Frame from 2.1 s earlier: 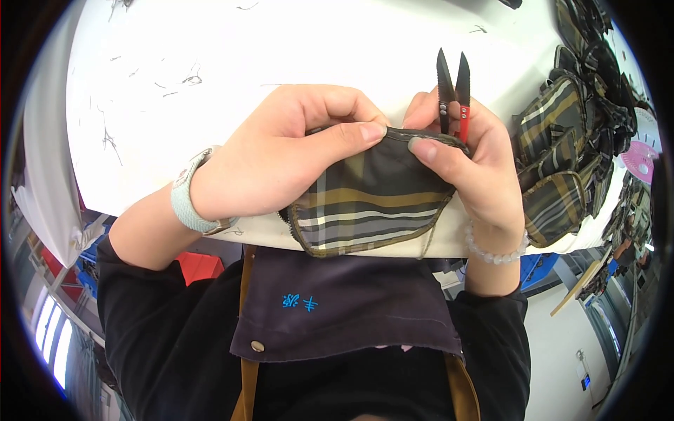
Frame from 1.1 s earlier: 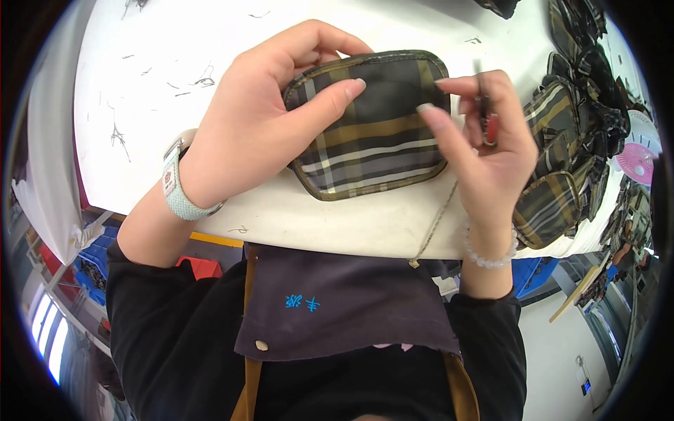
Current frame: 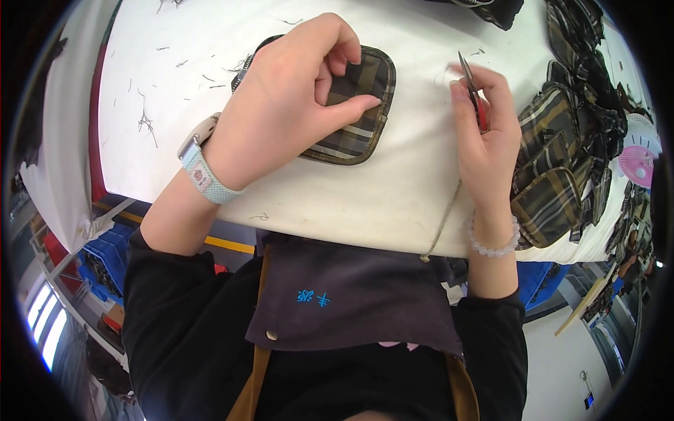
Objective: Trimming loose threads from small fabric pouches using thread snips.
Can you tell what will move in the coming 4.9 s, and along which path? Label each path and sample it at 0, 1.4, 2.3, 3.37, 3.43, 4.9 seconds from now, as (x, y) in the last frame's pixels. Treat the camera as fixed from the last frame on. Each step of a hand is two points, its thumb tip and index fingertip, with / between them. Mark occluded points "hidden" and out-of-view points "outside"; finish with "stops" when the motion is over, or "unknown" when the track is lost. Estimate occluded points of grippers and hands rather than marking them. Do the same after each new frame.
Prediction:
olive plaid zippered pouch: (335, 105) (311, 97) (312, 99) (314, 93) stops
black and red thread snips: (474, 95) (424, 131) (420, 127) (415, 146) stops
left hand: (356, 103)/(352, 68) (367, 127)/(373, 105) (366, 100)/(369, 94) (359, 150)/(369, 120) stops
right hand: (448, 88)/(453, 79) (408, 134)/(428, 123) (407, 130)/(427, 122) (402, 152)/(420, 142) stops

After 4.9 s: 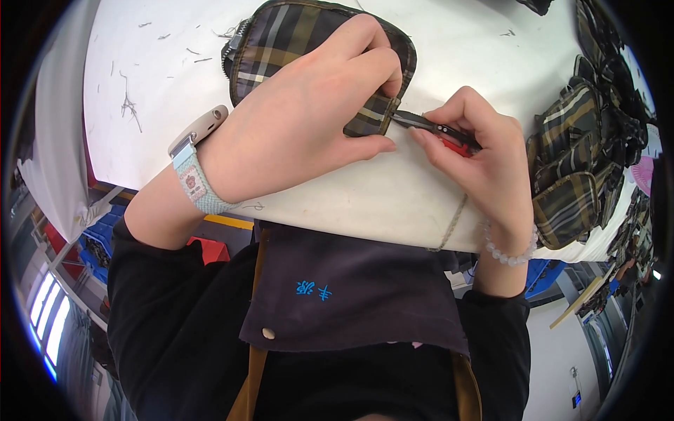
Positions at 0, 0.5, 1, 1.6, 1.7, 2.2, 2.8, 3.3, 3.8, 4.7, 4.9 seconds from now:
olive plaid zippered pouch: (319, 65) (321, 64) (331, 89) (342, 198) (346, 194) (361, 197) (366, 205) (367, 212) stops
black and red thread snips: (435, 129) (477, 80) (483, 68) (424, 178) (440, 169) (459, 218) (425, 235) (414, 239) stops
left hand: (373, 137)/(387, 95) (388, 126)/(396, 83) (389, 125)/(395, 105) (385, 232)/(392, 208) (388, 229)/(398, 206) (381, 225)/(402, 191) (375, 225)/(389, 193) (376, 235)/(395, 199) (390, 219)/(393, 201) (373, 234)/(398, 201) (372, 233)/(398, 201)
right hand: (419, 134)/(442, 126) (484, 59)/(456, 54) (451, 74)/(444, 53) (412, 175)/(409, 156) (429, 170)/(420, 150) (458, 221)/(454, 197) (413, 234)/(426, 227) (400, 239)/(416, 233) (403, 240)/(419, 234) unknown

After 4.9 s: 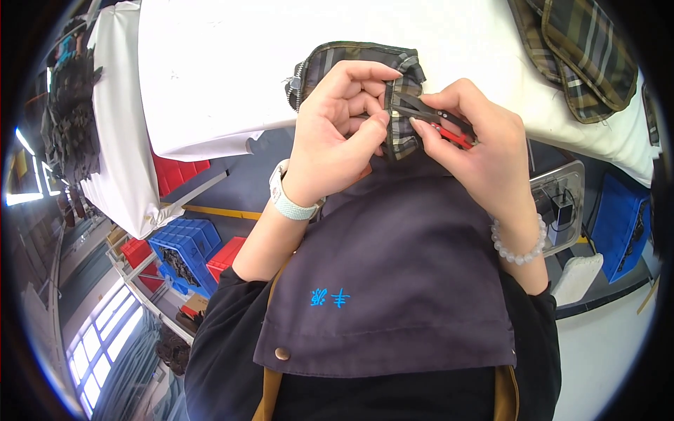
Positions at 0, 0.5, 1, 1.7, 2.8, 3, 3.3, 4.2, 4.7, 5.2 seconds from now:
olive plaid zippered pouch: (360, 91) (360, 91) (360, 91) (361, 90) (361, 90) (361, 89) (348, 77) (341, 75) (342, 78) (343, 80)
black and red thread snips: (435, 118) (436, 118) (440, 122) (435, 121) (503, 35) (452, 92) (488, 87) (470, 63) (429, 103) (425, 103)
left hand: (381, 118)/(394, 74) (380, 118)/(393, 72) (380, 114)/(392, 72) (388, 97)/(394, 73) (389, 114)/(394, 80) (387, 109)/(395, 80) (363, 76)/(372, 54) (386, 123)/(385, 82) (380, 119)/(385, 69) (374, 109)/(382, 68)
right hand: (422, 125)/(436, 106) (424, 124)/(436, 106) (426, 124)/(438, 109) (421, 126)/(434, 114) (490, 37)/(496, 25) (430, 88)/(447, 85) (460, 79)/(477, 85) (453, 62)/(463, 55) (417, 111)/(426, 92) (413, 114)/(421, 93)

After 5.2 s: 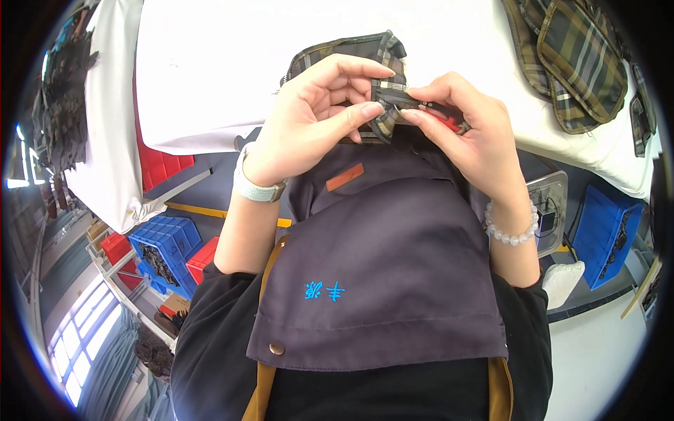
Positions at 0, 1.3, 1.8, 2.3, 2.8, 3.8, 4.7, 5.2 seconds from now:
olive plaid zippered pouch: (348, 80) (349, 85) (351, 85) (350, 84) (353, 91) (356, 96) (368, 66) (368, 63)
black and red thread snips: (423, 107) (426, 115) (426, 114) (418, 127) (446, 85) (440, 101) (547, 27) outside
left hand: (374, 109)/(386, 71) (369, 111)/(390, 74) (383, 103)/(394, 74) (375, 117)/(395, 76) (381, 95)/(382, 90) (345, 55)/(359, 39) (314, 71)/(311, 56) (319, 74)/(313, 62)
right hand: (411, 117)/(420, 98) (414, 125)/(418, 103) (413, 120)/(420, 102) (394, 127)/(406, 112) (424, 92)/(421, 70) (395, 128)/(427, 89) outside outside

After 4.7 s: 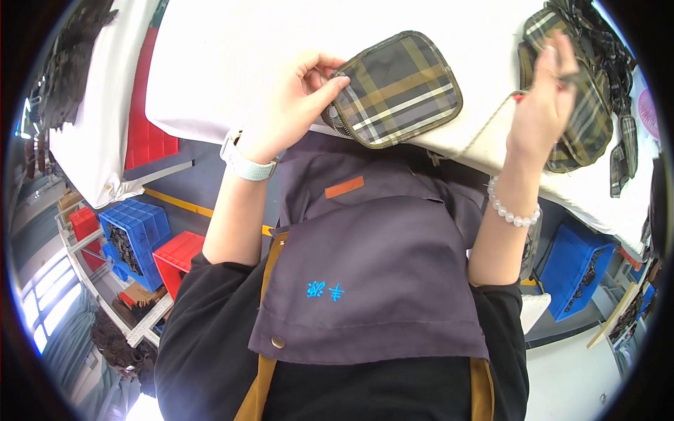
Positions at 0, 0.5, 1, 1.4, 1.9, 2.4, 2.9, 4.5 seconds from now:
olive plaid zippered pouch: (395, 89) (396, 87) (395, 95) (397, 105) (397, 107) (397, 108) (392, 111) (391, 113)
black and red thread snips: (550, 86) (526, 57) (480, 78) (475, 77) (471, 74) (471, 72) (413, 94) (419, 78)
left hand: (347, 82)/(346, 68) (350, 86)/(346, 74) (360, 82)/(359, 70) (369, 83)/(374, 82) (357, 97)/(374, 77) (362, 97)/(376, 74) (368, 95)/(380, 63) (373, 95)/(379, 64)
right hand: (539, 51)/(525, 27) (507, 28)/(497, 2) (453, 65)/(446, 51) (450, 71)/(443, 62) (447, 66)/(443, 60) (445, 66)/(441, 59) (394, 86)/(402, 75) (394, 77)/(401, 66)

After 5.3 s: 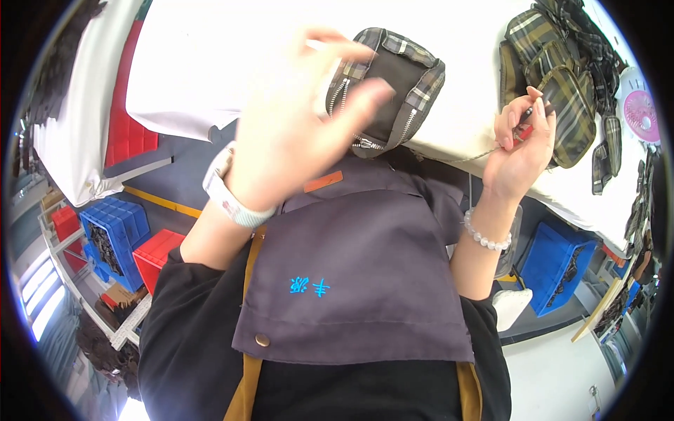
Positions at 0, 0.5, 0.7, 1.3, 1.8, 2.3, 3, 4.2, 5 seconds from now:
black and red thread snips: (532, 122) (410, 86) (427, 79) (409, 92) (404, 105) (406, 86) stops
left hand: (367, 95)/(364, 52) (357, 103)/(349, 74) (366, 83)/(357, 64) (316, 24)/(329, 28) (313, 24)/(329, 31) (311, 47)/(309, 44) (362, 66)/(352, 72) (364, 65)/(366, 83) (370, 66)/(376, 83)
right hand: (542, 105)/(526, 88) (402, 86)/(412, 67) (414, 78)/(420, 63) (394, 95)/(405, 81) (392, 107)/(401, 98) (392, 95)/(403, 76) (391, 87)/(402, 71) (392, 89)/(405, 74) (394, 92)/(408, 80)

